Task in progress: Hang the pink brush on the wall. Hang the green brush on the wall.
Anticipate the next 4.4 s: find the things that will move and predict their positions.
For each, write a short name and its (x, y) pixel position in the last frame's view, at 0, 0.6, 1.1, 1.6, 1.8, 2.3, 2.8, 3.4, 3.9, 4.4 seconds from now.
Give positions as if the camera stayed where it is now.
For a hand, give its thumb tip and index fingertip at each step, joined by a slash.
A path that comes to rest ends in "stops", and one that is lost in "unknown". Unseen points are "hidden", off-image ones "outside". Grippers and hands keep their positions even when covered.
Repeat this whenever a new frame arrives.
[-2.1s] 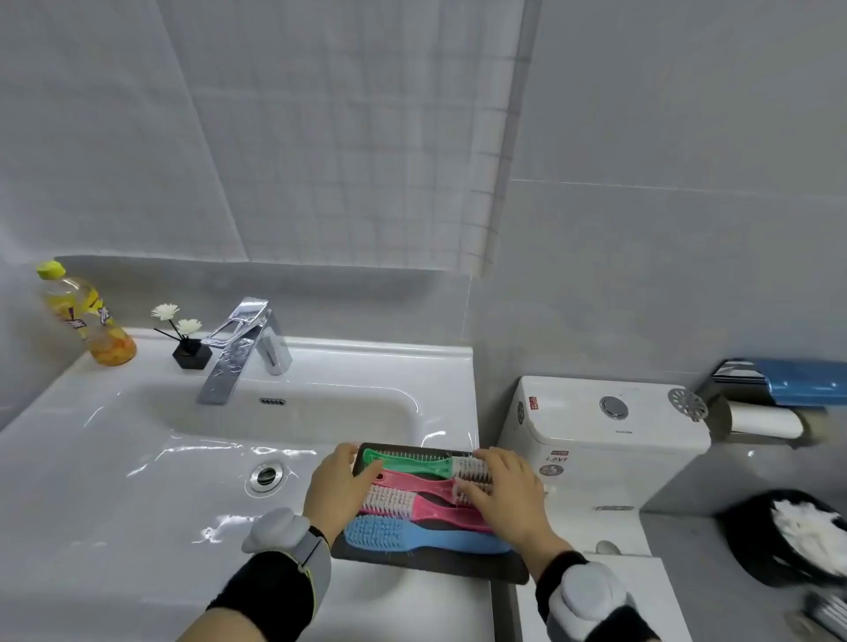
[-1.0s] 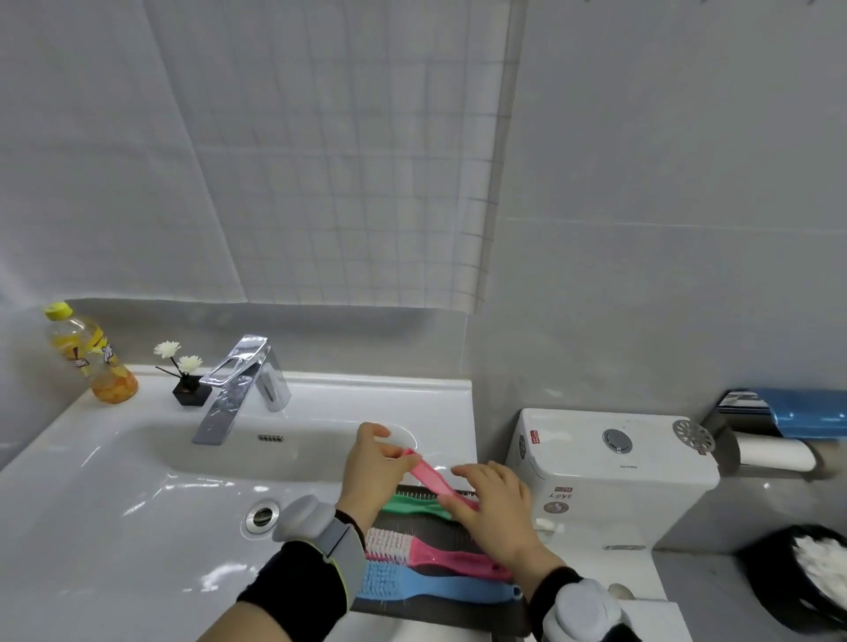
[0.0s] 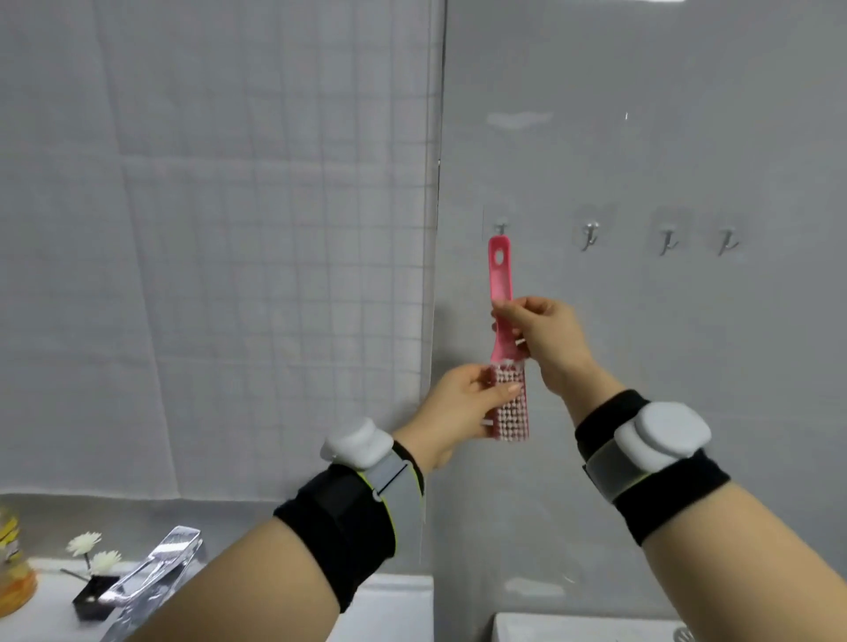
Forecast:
pink brush with white bristles: (504, 339) (499, 309) stops
green brush with white bristles: outside outside outside outside outside outside outside (494, 524) (577, 338) (584, 305)
left hand: (517, 389)/(515, 383) (507, 335)/(512, 335) (504, 400)/(476, 399) (405, 616)/(403, 637) outside outside outside (473, 615)/(466, 588) (568, 405)/(567, 402) (586, 357)/(585, 359)
right hand: (493, 303)/(495, 319) (491, 277)/(495, 292) (502, 318)/(506, 347) (452, 568)/(460, 582) outside outside outside (460, 558)/(475, 555) (582, 291)/(573, 313) (581, 261)/(579, 283)

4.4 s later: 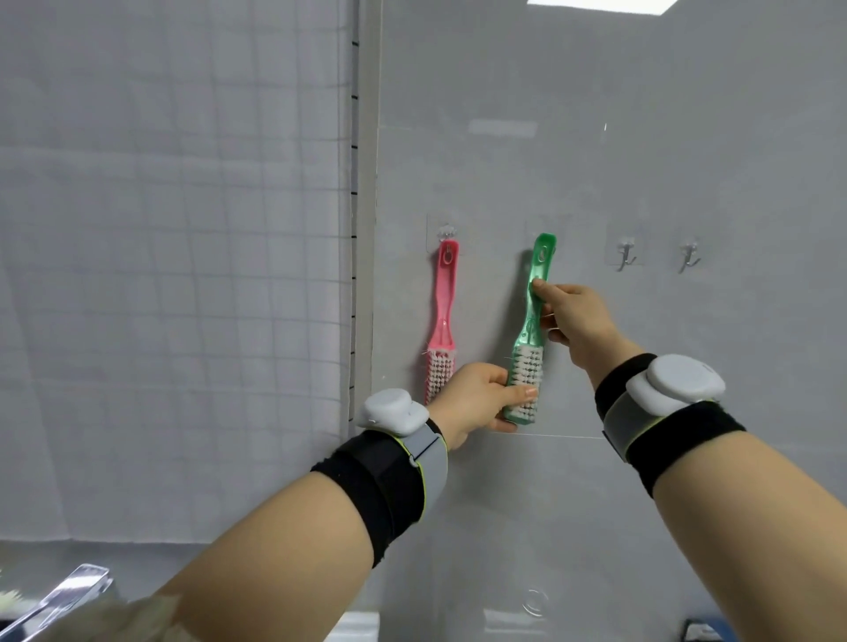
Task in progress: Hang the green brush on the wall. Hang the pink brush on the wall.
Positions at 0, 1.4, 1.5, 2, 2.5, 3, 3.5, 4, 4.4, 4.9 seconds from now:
pink brush with white bristles: outside outside outside outside outside outside outside (440, 619) (584, 396) (634, 320)
left hand: (533, 389)/(534, 390) (500, 439)/(495, 442) (493, 449)/(491, 454) (362, 623)/outside outside outside outside outside (588, 456)/(582, 443) (636, 366)/(629, 361)
right hand: (533, 282)/(530, 305) (530, 324)/(536, 352) (532, 335)/(549, 344) (413, 530)/(441, 515) outside outside outside (496, 512)/(493, 507) (586, 333)/(594, 351) (625, 294)/(624, 307)

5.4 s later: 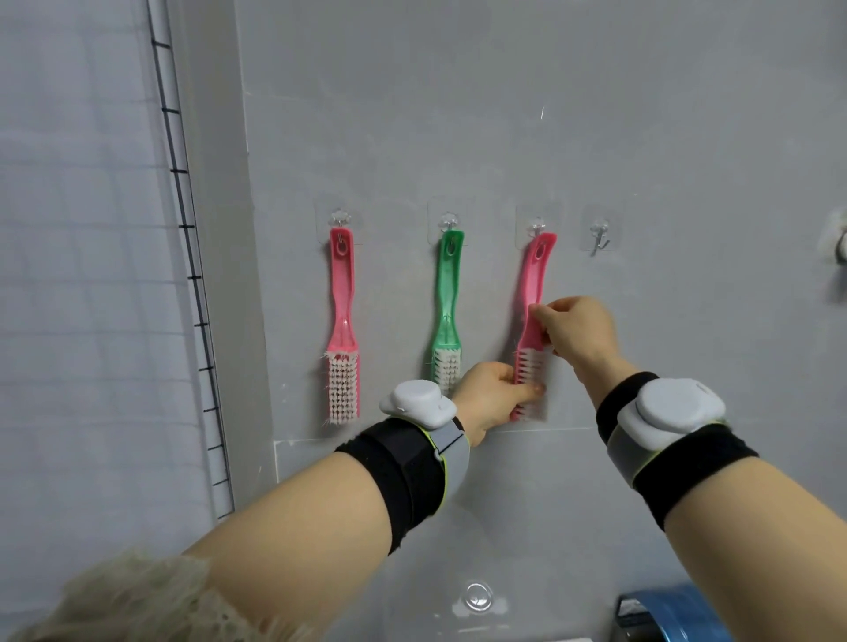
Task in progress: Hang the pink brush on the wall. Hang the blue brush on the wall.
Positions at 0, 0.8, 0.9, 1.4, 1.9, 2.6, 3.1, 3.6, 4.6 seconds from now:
blue brush: outside outside outside outside outside outside (438, 550) (605, 369) (607, 342)
left hand: (540, 390)/(536, 387) outside outside outside outside outside (406, 615)/(405, 562) (595, 412)/(607, 403) (585, 445)/(586, 441)
right hand: (533, 305)/(532, 333) (348, 593)/(358, 601) outside outside outside outside (482, 460)/(473, 480) (592, 292)/(594, 313) (596, 333)/(613, 324)

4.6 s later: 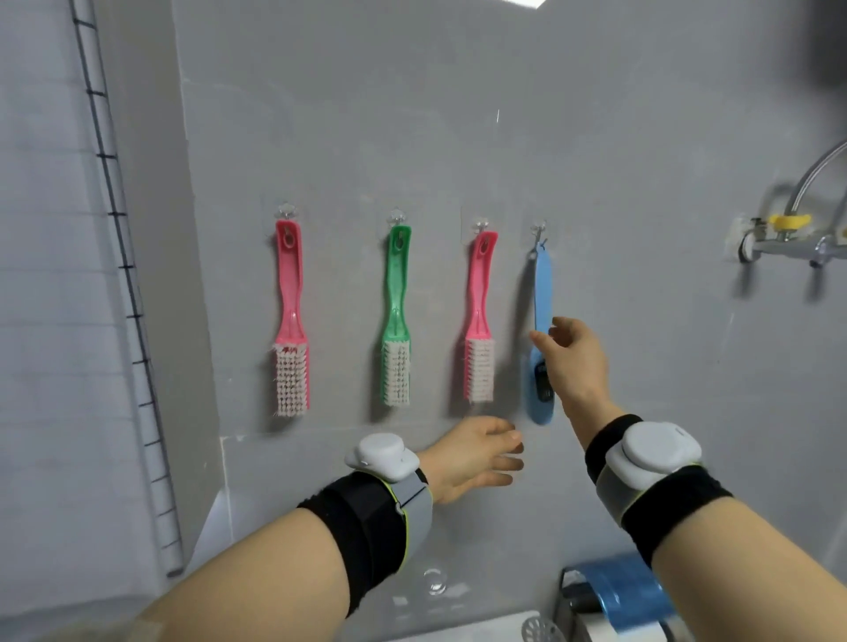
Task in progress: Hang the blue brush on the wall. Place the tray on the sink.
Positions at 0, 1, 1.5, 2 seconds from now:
blue brush: (541, 336) (465, 407) stops
left hand: (522, 432)/(524, 429) outside outside outside
right hand: (533, 328)/(550, 320) outside outside outside

